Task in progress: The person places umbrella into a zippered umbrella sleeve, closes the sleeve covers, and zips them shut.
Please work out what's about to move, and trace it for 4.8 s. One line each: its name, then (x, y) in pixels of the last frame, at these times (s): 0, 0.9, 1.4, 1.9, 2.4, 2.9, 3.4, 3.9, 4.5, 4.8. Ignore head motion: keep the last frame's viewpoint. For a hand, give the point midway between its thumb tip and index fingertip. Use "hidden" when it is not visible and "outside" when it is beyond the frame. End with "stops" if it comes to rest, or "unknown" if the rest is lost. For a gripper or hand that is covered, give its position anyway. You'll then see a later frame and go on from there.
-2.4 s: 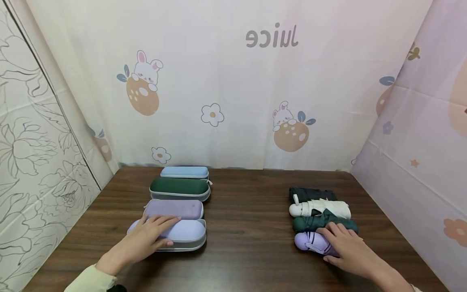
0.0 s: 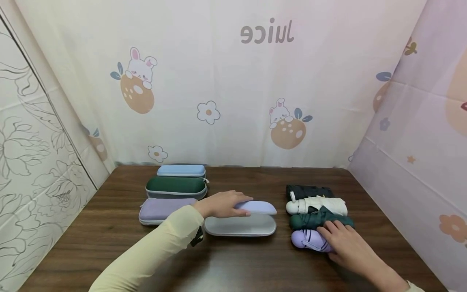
purple folded umbrella: (325, 242) (309, 236) (288, 228) (270, 226) (255, 226) (248, 228) (246, 229) (246, 231) (246, 231) hidden
right hand: (331, 245) (316, 237) (294, 229) (276, 226) (260, 221) (255, 224) (256, 227) (275, 207) (275, 218) (273, 220)

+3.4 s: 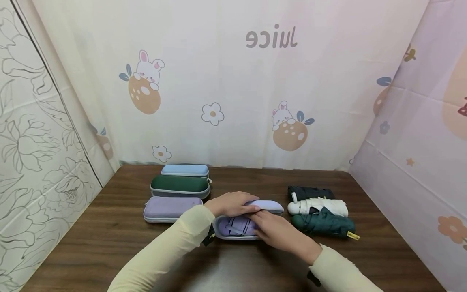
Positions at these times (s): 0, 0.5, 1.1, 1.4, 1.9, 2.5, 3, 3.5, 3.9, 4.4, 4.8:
left hand: (267, 204) (267, 207) (243, 216) (238, 222) (237, 226) (237, 212) (237, 214) (227, 216) (227, 214) (218, 213) (215, 219)
right hand: (258, 225) (277, 207) (277, 217) (275, 219) (272, 223) (254, 226) stops

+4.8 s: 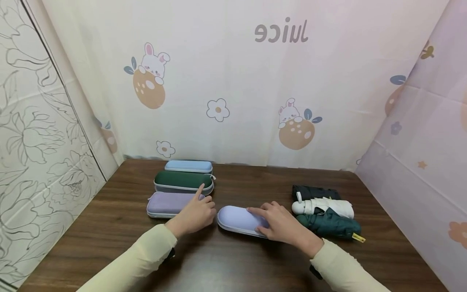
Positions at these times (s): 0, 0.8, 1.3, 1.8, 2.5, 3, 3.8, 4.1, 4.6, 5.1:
pale lavender rounded zip case: (250, 223) (252, 226) (251, 231) (251, 231) (241, 240) (242, 234) (248, 230) (252, 226) stops
left hand: (218, 216) (226, 219) (231, 222) (232, 225) (232, 227) (225, 228) (217, 226) (217, 230) (226, 237) (223, 229)
right hand: (259, 222) (256, 221) (258, 217) (257, 225) (254, 233) (255, 228) (260, 227) (262, 227) (263, 228) (271, 228)

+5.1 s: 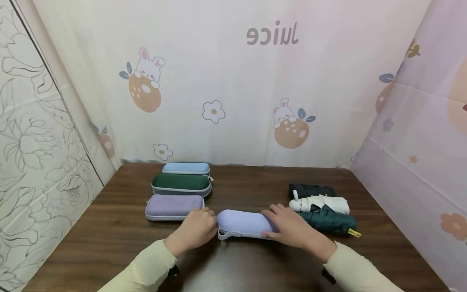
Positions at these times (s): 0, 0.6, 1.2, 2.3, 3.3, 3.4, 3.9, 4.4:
pale lavender rounded zip case: (252, 225) (253, 223) (251, 201) (248, 160) (245, 168) stops
left hand: (221, 229) (229, 218) (227, 197) (231, 159) (231, 168) (231, 167) (230, 161) (217, 167)
right hand: (269, 226) (281, 227) (279, 203) (275, 160) (272, 169) (272, 170) (269, 165) (275, 165)

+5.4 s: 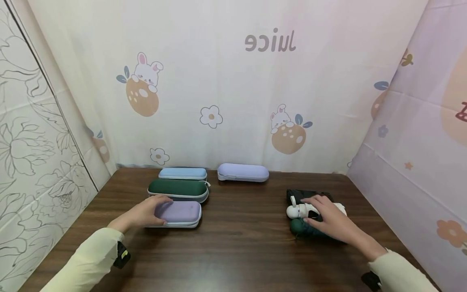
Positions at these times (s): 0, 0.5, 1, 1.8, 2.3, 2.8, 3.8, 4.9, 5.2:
mauve rectangular zip case: (172, 214) (172, 214) (172, 214) (184, 217) (211, 218) (232, 222) (243, 224) stops
dark green folded umbrella: (323, 229) (323, 229) (323, 229) (323, 229) (323, 229) (323, 229) (323, 231) (278, 224) (274, 224)
left hand: (176, 214) (175, 213) (176, 211) (188, 209) (217, 207) (239, 210) (251, 209) stops
right hand: (310, 212) (325, 230) (325, 230) (326, 231) (326, 232) (326, 232) (325, 232) (279, 223) (274, 222)

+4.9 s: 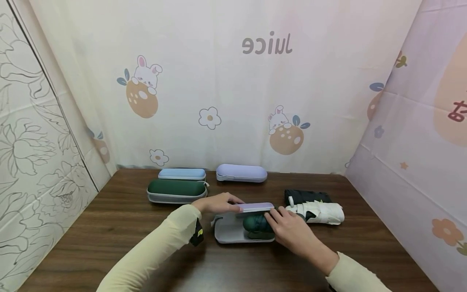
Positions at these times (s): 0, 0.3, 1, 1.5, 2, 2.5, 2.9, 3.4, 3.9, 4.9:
mauve rectangular zip case: (244, 224) (243, 224) (248, 226) (248, 227) (248, 227) (248, 228) (248, 228) (247, 230) (248, 232) (251, 233)
dark green folded umbrella: (275, 223) (271, 223) (259, 226) (253, 227) (248, 229) (247, 229) (247, 233) (247, 233) (247, 233) hidden
left hand: (251, 208) (249, 208) (254, 208) (255, 209) (254, 209) (254, 210) (255, 212) (256, 221) (255, 230) (247, 240)
right hand: (277, 223) (271, 221) (261, 224) (256, 226) (249, 228) (255, 229) (271, 208) (272, 220) (273, 230) (277, 239)

